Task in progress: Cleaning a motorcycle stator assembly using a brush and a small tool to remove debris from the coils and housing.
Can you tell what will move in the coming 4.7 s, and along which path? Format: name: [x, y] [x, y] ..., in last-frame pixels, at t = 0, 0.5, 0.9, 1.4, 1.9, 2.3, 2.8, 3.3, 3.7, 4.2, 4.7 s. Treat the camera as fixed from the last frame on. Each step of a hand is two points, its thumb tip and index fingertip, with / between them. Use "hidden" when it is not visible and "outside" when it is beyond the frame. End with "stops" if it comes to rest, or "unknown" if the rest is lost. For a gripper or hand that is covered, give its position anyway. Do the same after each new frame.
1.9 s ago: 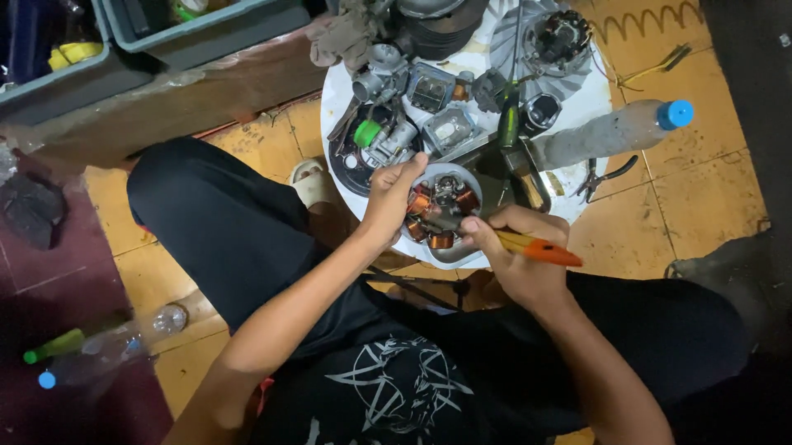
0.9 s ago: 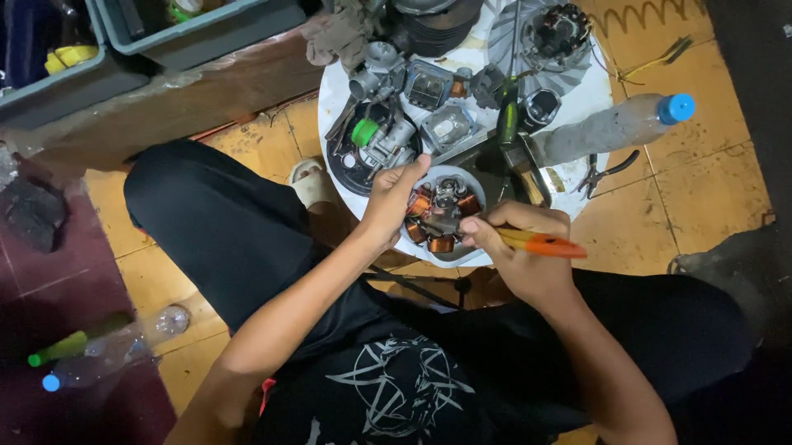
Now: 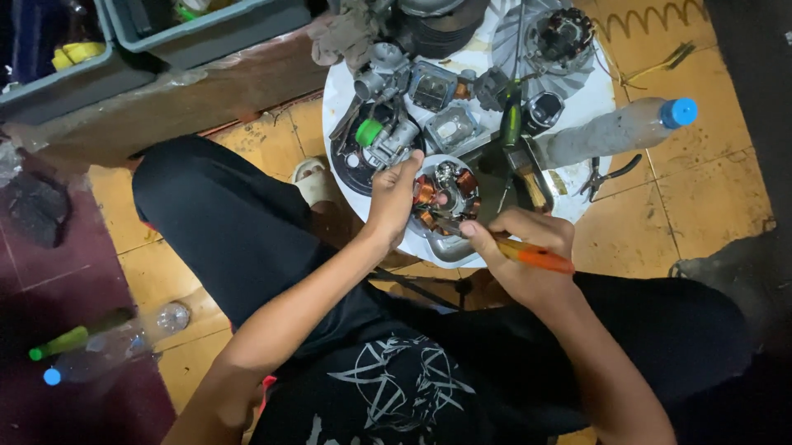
round stator plate with copper coils: [444, 197] [445, 189] [443, 190] [443, 191] [447, 201] [453, 222] [465, 217] [466, 206] [468, 189] [464, 197] [451, 187]
yellow and orange handled brush: [505, 246] [495, 248] [506, 231] [499, 239] [520, 247] [556, 212] [518, 188] [494, 228] [520, 208] [504, 234] [620, 251]
left hand: [422, 153]/[433, 180] [417, 153]/[426, 168] [416, 150]/[426, 173] [421, 154]/[420, 186] [429, 163]/[431, 185] [451, 177]/[446, 203] [474, 194]/[443, 203] [470, 179]/[438, 188] [400, 142]/[419, 135] [418, 147]/[467, 164] [417, 143]/[458, 154]
right hand: [463, 222]/[487, 235] [461, 221]/[474, 237] [477, 214]/[483, 224] [471, 225]/[474, 236] [489, 233]/[490, 235] [524, 187]/[530, 197] [498, 181]/[491, 212] [466, 204]/[455, 216] [455, 211]/[480, 187] [451, 221]/[497, 169] [628, 227]/[568, 205]

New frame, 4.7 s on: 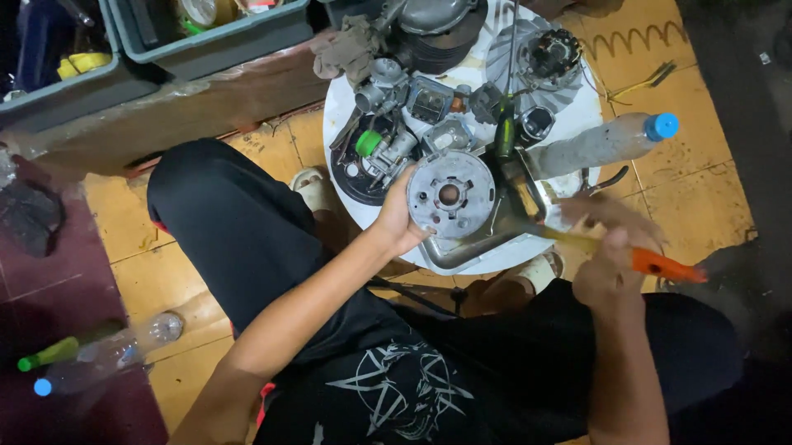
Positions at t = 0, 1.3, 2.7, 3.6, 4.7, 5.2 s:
round stator plate with copper coils: [450, 194] [455, 209] [454, 210] [439, 189] [411, 171] [404, 170]
yellow and orange handled brush: [613, 253] [514, 242] [515, 244] [504, 246] [575, 202] [572, 151]
left hand: [418, 152]/[456, 163] [435, 163]/[463, 177] [438, 160]/[461, 173] [413, 146]/[435, 154] [371, 140]/[399, 139] [363, 140]/[393, 139]
right hand: [620, 230]/[563, 211] [484, 213]/[474, 223] [486, 224]/[476, 220] [478, 233]/[472, 240] [558, 182]/[569, 194] [566, 153]/[568, 141]

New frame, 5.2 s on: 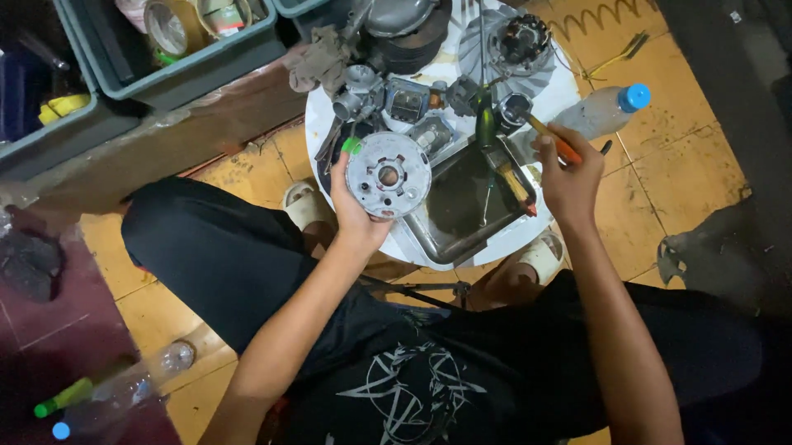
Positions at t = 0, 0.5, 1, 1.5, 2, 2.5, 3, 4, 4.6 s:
round stator plate with copper coils: [387, 176] [390, 177] [384, 173] [384, 167] [418, 128] [532, 22] [552, 11] [523, 9] outside
yellow and orange handled brush: [548, 136] [511, 107] stops
air blow gun with green coiled hose: hidden hidden outside outside outside [660, 51] [659, 36] [624, 32] [629, 38]
left hand: [343, 151]/[372, 146] [348, 152]/[378, 150] [339, 153]/[373, 138] [341, 143]/[375, 130] [385, 82]/[429, 75] outside outside outside outside
right hand: [542, 138]/[543, 127] [528, 101]/[544, 80] outside outside outside [648, 39]/[645, 70] [650, 15]/[646, 59] [614, 6]/[618, 50] [606, 15]/[627, 61]

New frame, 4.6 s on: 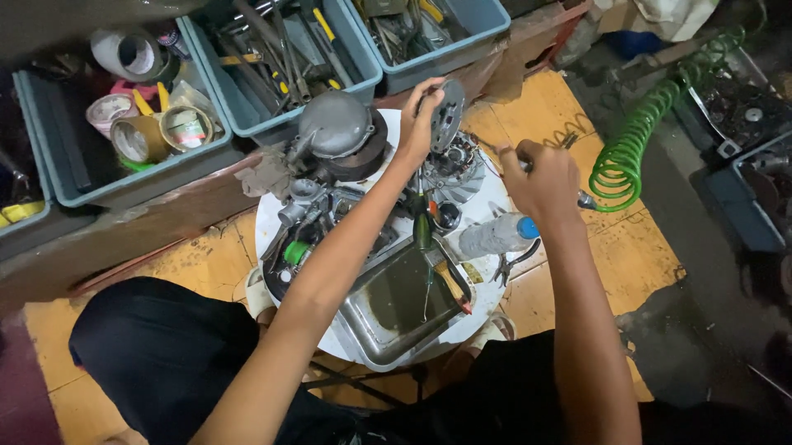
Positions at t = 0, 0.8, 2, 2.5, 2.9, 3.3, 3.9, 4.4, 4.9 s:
round stator plate with copper coils: [443, 116] [438, 121] [445, 135] [450, 136] [448, 134] [450, 132] [444, 144] [442, 141] [425, 117]
air blow gun with green coiled hose: [525, 164] [526, 162] [527, 163] [526, 165] [523, 176] [540, 170] [540, 159] [530, 166] [550, 146]
left hand: [439, 92]/[445, 82] [435, 99]/[441, 89] [454, 164]/[459, 101] [449, 164]/[467, 107] [443, 163]/[466, 109] [444, 164]/[468, 127] [449, 166]/[457, 170] [426, 180]/[453, 159] [436, 154]/[417, 93]
right hand: [504, 146]/[525, 182] [509, 141]/[531, 179] [519, 152]/[529, 181] [506, 151]/[515, 172] [502, 163]/[510, 186] [522, 153]/[533, 179] [531, 151]/[542, 181] [522, 158]/[524, 191] [545, 130]/[528, 155]

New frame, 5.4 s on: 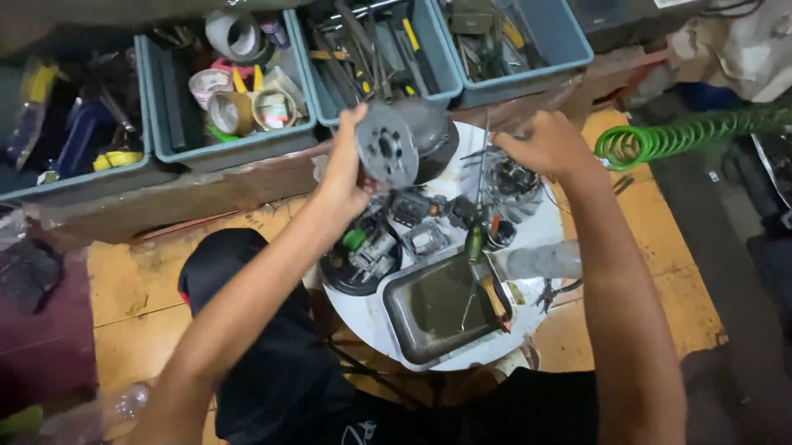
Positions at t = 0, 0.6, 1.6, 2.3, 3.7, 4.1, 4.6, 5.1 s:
round stator plate with copper coils: [385, 146] [369, 163] [411, 101] [380, 88] [371, 73] [408, 102] [429, 125] [429, 132]
air blow gun with green coiled hose: [520, 141] [501, 119] [490, 112] stops
gray domed metal cover: [423, 125] [423, 125] [423, 125] [418, 130] [411, 129] [432, 134] [432, 134] [435, 145]
left hand: [375, 98]/[383, 130] [331, 125]/[361, 142] [448, 115]/[424, 84] [406, 90]/[384, 57] [396, 84]/[380, 44] [435, 120]/[420, 76] [443, 152]/[443, 111] [443, 152]/[446, 113]
right hand: [502, 142]/[522, 154] [480, 115]/[505, 122] [493, 116]/[491, 112] [432, 152]/[431, 163] [402, 164]/[394, 160] [401, 169]/[406, 153] [464, 205]/[470, 193] [449, 184]/[461, 175]

